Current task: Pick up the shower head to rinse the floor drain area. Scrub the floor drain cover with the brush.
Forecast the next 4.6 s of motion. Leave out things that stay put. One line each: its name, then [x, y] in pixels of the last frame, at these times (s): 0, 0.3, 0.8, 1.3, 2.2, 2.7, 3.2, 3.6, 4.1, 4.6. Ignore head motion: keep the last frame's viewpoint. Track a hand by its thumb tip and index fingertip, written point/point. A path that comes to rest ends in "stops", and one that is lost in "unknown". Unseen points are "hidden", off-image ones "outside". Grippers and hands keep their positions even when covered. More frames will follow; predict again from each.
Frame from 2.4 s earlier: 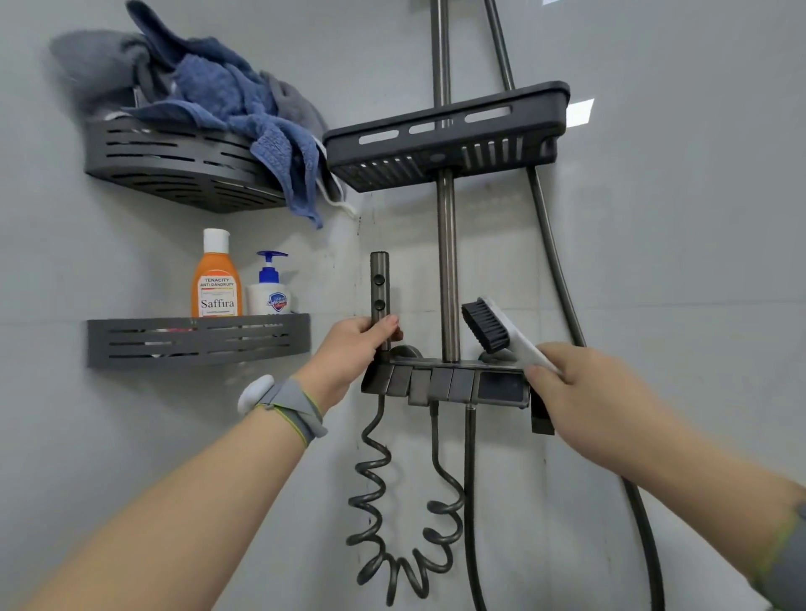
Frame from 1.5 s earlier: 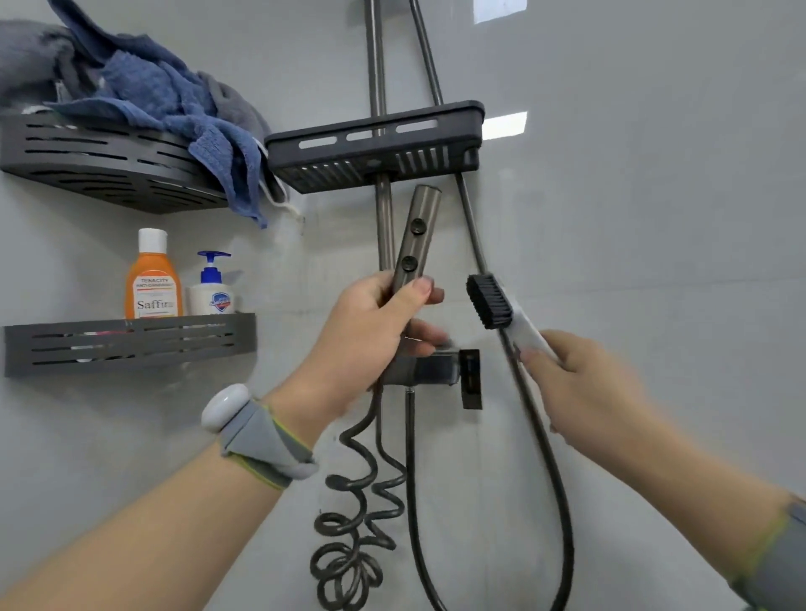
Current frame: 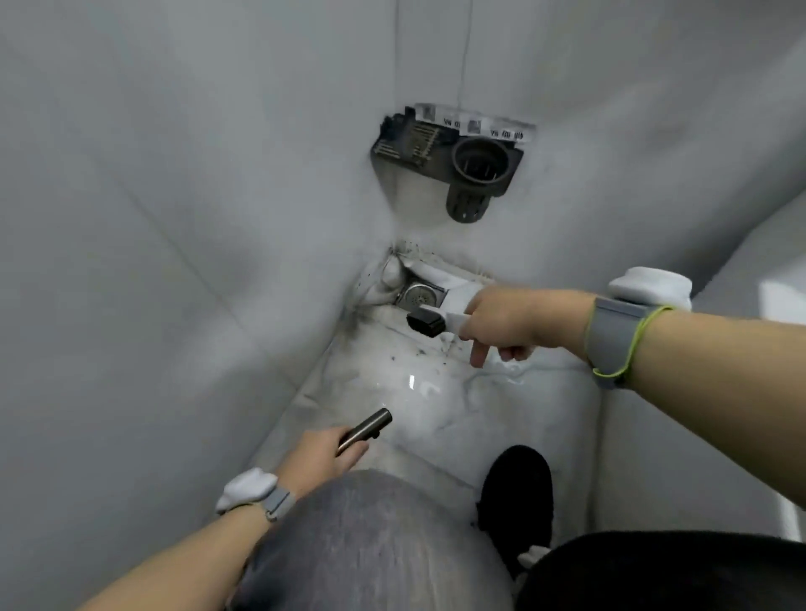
dark metal handheld sprayer: [358, 433] [390, 426] [363, 409] [302, 399] [349, 293] [409, 314] [429, 343] [414, 364] [421, 370] [461, 389]
white brush with black bristles: [446, 322] [459, 349] [474, 346] [465, 350] [492, 333] [506, 324] [530, 347] [562, 350] [475, 310] [516, 315]
left hand: [368, 442]/[363, 445] [397, 430]/[385, 438] [370, 413]/[365, 425] [309, 402]/[307, 429] [354, 296]/[352, 317] [413, 317]/[403, 330] [436, 348]/[422, 356] [420, 368]/[410, 379] [426, 375]/[417, 380] [464, 392]/[450, 393]
right hand: [471, 327]/[473, 339] [471, 366]/[477, 372] [481, 352]/[480, 371] [479, 356]/[475, 373] unknown

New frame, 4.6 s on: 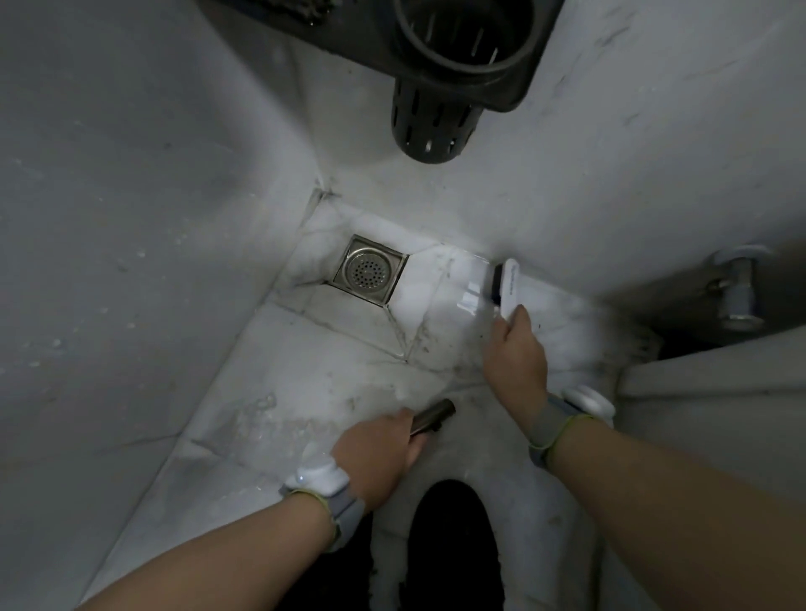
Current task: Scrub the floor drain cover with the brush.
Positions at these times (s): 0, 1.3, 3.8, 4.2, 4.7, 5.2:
dark metal handheld sprayer: [424, 420] [268, 353] [333, 307] [317, 328] stops
white brush with black bristles: [508, 297] [395, 279] [386, 271] [387, 264] [374, 284] [387, 276]
left hand: [428, 429]/[409, 422] [275, 357]/[260, 383] [334, 312]/[317, 336] [321, 331]/[308, 358] stops
right hand: [502, 320]/[504, 327] [408, 289]/[405, 264] [402, 283]/[402, 295] [402, 274]/[398, 253] [392, 289]/[382, 259] [409, 281]/[395, 254]

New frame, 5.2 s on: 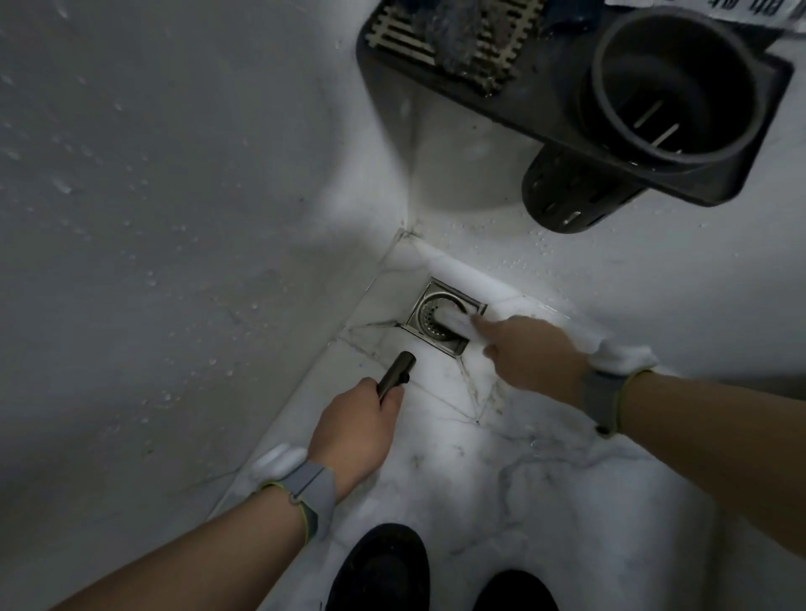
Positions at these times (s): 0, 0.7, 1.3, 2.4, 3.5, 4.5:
dark metal handheld sprayer: [393, 377] [404, 386] [413, 406] [394, 376] [375, 383] [395, 389]
white brush with black bristles: [466, 328] [490, 321] [466, 354] [472, 341] [458, 313] [464, 326]
left hand: [397, 382]/[382, 410] [408, 389]/[392, 418] [416, 409]/[399, 438] [395, 378]/[386, 412] [381, 385]/[369, 420] [398, 392]/[385, 426]
right hand: [491, 337]/[476, 304] [508, 337]/[497, 305] [483, 371]/[477, 337] [487, 352]/[484, 318] [472, 328]/[467, 315] [491, 336]/[468, 311]

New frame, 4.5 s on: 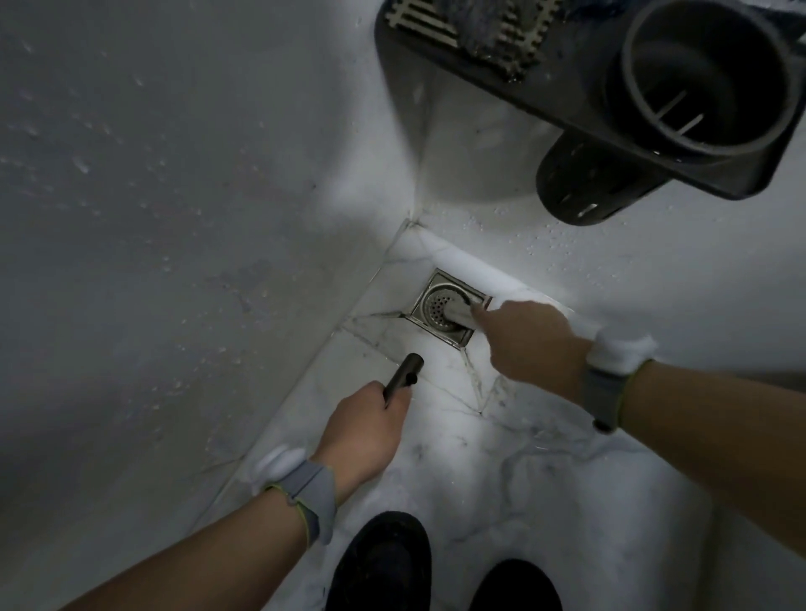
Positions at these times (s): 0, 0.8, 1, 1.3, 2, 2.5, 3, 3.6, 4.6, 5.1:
dark metal handheld sprayer: [401, 379] [386, 384] [383, 379] [387, 382] [392, 382] [381, 386] [392, 386] [393, 382] [382, 371] [401, 375]
white brush with black bristles: [470, 317] [449, 291] [444, 336] [439, 330] [471, 276] [492, 291] [486, 336] [483, 356] [463, 320] [470, 325]
left hand: [404, 382]/[390, 416] [391, 385]/[381, 420] [387, 380]/[377, 416] [391, 382]/[381, 418] [395, 382]/[385, 418] [385, 386]/[376, 423] [394, 387]/[384, 422] [396, 381]/[387, 417] [384, 375]/[372, 410] [403, 379]/[390, 413]
right hand: [497, 328]/[474, 303] [472, 321]/[475, 326] [470, 360]/[467, 363] [473, 360]/[464, 353] [496, 292]/[489, 253] [537, 303]/[519, 274] [528, 343]/[504, 299] [534, 381]/[502, 331] [480, 322]/[489, 300] [492, 326]/[497, 315]

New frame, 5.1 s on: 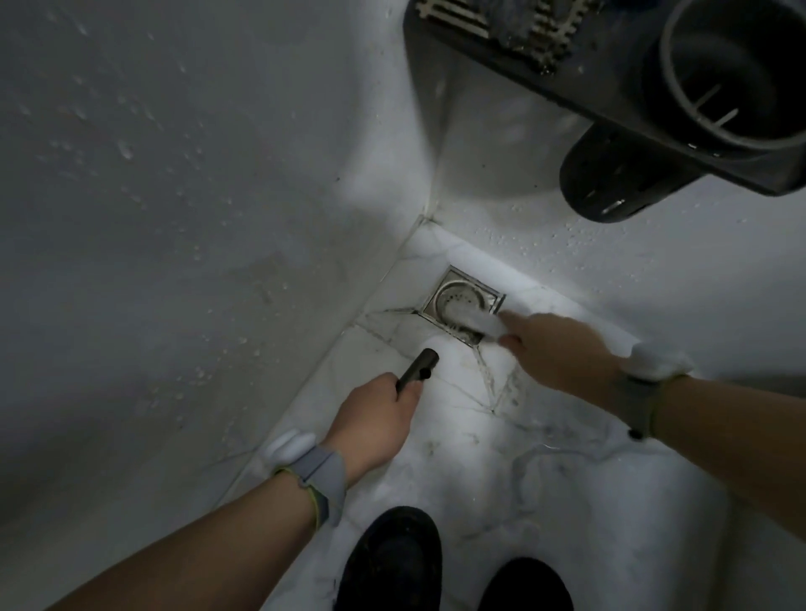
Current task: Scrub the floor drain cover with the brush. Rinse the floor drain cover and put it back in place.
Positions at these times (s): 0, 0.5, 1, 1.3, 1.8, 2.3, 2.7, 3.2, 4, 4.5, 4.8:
dark metal handheld sprayer: [414, 373] [410, 380] [373, 386] [376, 384] [376, 382] [378, 383] [378, 389] [402, 421] [375, 395] [402, 419] [388, 423]
white brush with black bristles: [484, 324] [495, 324] [456, 291] [445, 282] [484, 308] [474, 309] [481, 321] [484, 362] [478, 392] stops
round perforated metal drain cover: [458, 305] [458, 305] [458, 305] [458, 305] [458, 305] [458, 305] [451, 325] [461, 358] [468, 387] [449, 393] [448, 393]
left hand: [417, 376]/[403, 410] [410, 382]/[395, 416] [384, 392]/[370, 419] [386, 391]/[372, 418] [386, 391]/[372, 417] [389, 392]/[375, 418] [389, 398]/[377, 424] [412, 426]/[398, 456] [383, 400]/[375, 425] [407, 426]/[391, 451] [393, 429]/[379, 455]
right hand: [506, 325]/[512, 314] [510, 330]/[532, 333] [477, 315]/[472, 319] [460, 309]/[454, 314] [497, 318]/[492, 297] [489, 320]/[481, 299] [498, 323]/[487, 321] [502, 378]/[490, 346] [492, 413]/[488, 386] [499, 414]/[491, 394] [501, 415]/[492, 395]

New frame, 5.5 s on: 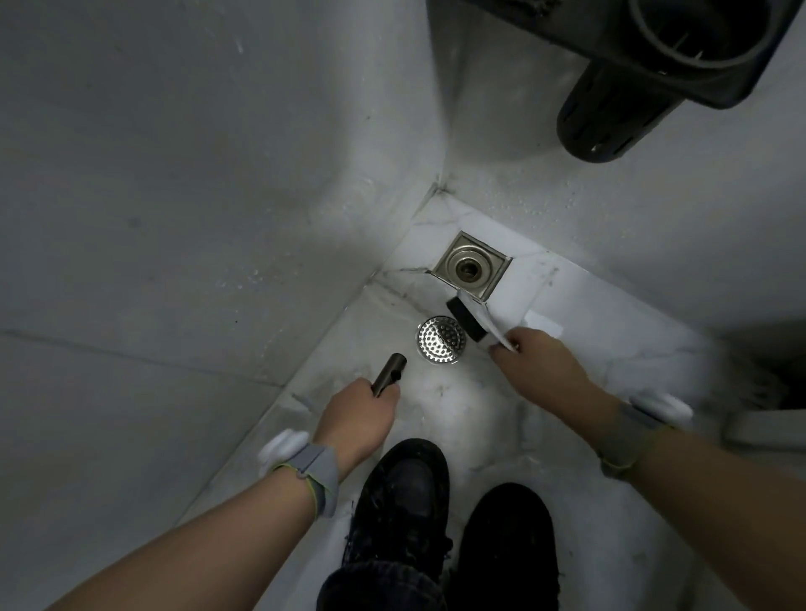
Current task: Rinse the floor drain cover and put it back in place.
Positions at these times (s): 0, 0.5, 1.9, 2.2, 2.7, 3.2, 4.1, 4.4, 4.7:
dark metal handheld sprayer: [387, 377] [378, 377] [429, 360] [423, 357] [440, 356] [422, 380] [428, 367] stops
white brush with black bristles: [485, 322] [458, 308] [492, 349] [490, 345] [490, 339] [478, 364] [472, 332] [469, 334] [463, 351]
round perforated metal drain cover: [441, 339] [440, 344] [465, 334] [465, 334] [466, 333] [454, 348] stops
left hand: [393, 382]/[383, 409] [386, 380]/[375, 408] [431, 362]/[418, 390] [428, 360]/[412, 385] [442, 364]/[422, 384] [426, 386]/[405, 403] [430, 372]/[412, 391] stops
right hand: [493, 344]/[502, 357] [471, 336]/[474, 344] [505, 356]/[516, 373] [504, 351]/[511, 369] [503, 340]/[512, 361] [493, 363]/[501, 381] [477, 342]/[493, 337] [478, 345]/[494, 338] [473, 360]/[489, 352]

